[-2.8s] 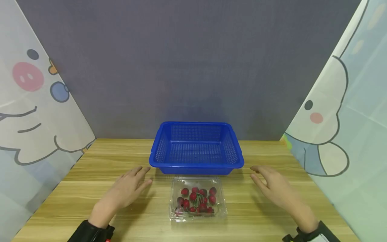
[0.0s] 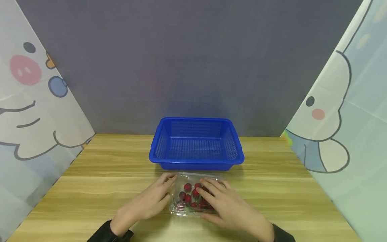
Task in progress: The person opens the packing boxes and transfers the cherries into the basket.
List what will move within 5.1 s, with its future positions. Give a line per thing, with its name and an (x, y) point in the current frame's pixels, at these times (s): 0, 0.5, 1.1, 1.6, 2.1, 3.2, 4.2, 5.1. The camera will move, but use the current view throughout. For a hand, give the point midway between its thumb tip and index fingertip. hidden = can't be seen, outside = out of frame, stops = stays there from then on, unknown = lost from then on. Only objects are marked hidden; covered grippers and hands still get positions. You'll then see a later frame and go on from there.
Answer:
left hand: (172, 187) (173, 188) (173, 190) (172, 194) (174, 196) (176, 196) (174, 198) (176, 206)
right hand: (197, 207) (197, 206) (195, 205) (195, 204) (196, 203) (194, 199) (196, 195) (195, 193)

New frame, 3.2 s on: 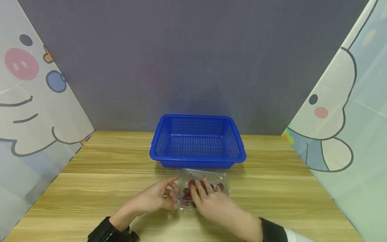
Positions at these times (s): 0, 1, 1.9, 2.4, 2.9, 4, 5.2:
clear plastic clamshell box: (203, 192) (202, 194) (200, 195) (200, 196) (200, 197) (202, 200) (204, 200)
left hand: (177, 194) (175, 197) (177, 204) (175, 197) (174, 197) (173, 193) (173, 194)
right hand: (195, 198) (197, 194) (196, 192) (198, 186) (200, 183) (208, 180) (217, 168)

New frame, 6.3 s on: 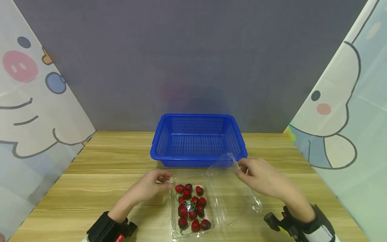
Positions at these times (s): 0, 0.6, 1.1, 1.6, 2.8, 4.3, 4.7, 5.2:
left hand: (170, 184) (169, 181) (168, 179) (168, 182) (168, 181) (172, 178) (175, 179) (179, 181)
right hand: (237, 176) (240, 174) (242, 179) (243, 185) (240, 192) (205, 193) (197, 200) (193, 204)

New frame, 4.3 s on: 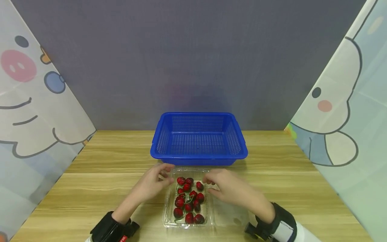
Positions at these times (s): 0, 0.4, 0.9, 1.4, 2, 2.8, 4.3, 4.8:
pair of red cherries: (184, 190) (184, 190) (184, 190) (184, 190) (183, 189) (183, 186) (195, 185) (204, 165)
left hand: (172, 177) (176, 178) (180, 180) (181, 184) (182, 186) (181, 185) (183, 194) (183, 197)
right hand: (206, 191) (198, 198) (194, 202) (192, 203) (190, 206) (188, 204) (196, 181) (206, 160)

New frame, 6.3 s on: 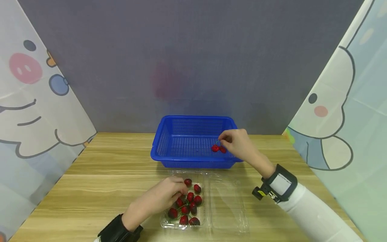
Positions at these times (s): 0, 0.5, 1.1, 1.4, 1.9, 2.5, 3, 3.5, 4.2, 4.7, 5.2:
pair of red cherries: (219, 149) (223, 147) (226, 145) (227, 146) (221, 165) stops
pair of red cherries: (187, 197) (187, 197) (186, 197) (186, 197) (187, 197) (187, 196) (187, 195) (188, 194) (188, 191) (185, 183) (185, 179)
left hand: (182, 199) (183, 199) (182, 198) (181, 199) (181, 198) (181, 197) (181, 197) (182, 196) (181, 193) (177, 185) (176, 180)
right hand: (220, 142) (225, 140) (228, 138) (229, 139) (229, 141) (225, 145) (217, 153) (209, 165) (199, 194) (195, 204) (192, 209)

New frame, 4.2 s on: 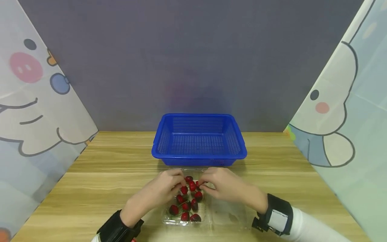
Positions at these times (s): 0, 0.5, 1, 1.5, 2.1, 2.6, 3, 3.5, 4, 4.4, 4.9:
pair of red cherries: (188, 188) (185, 181) (185, 177) (185, 172) (187, 165) (187, 159) (184, 154) (182, 150) (177, 145) (175, 145) (173, 145)
pair of red cherries: (180, 208) (180, 208) (180, 208) (180, 208) (180, 208) (180, 208) (180, 208) (180, 208) (179, 208) (181, 204) (184, 201)
left hand: (181, 190) (177, 182) (177, 178) (177, 173) (178, 165) (178, 158) (175, 154) (173, 150) (170, 146) (168, 145) (168, 144)
right hand: (200, 191) (195, 202) (192, 206) (191, 208) (191, 208) (190, 208) (189, 208) (188, 208) (187, 209) (184, 204) (186, 200)

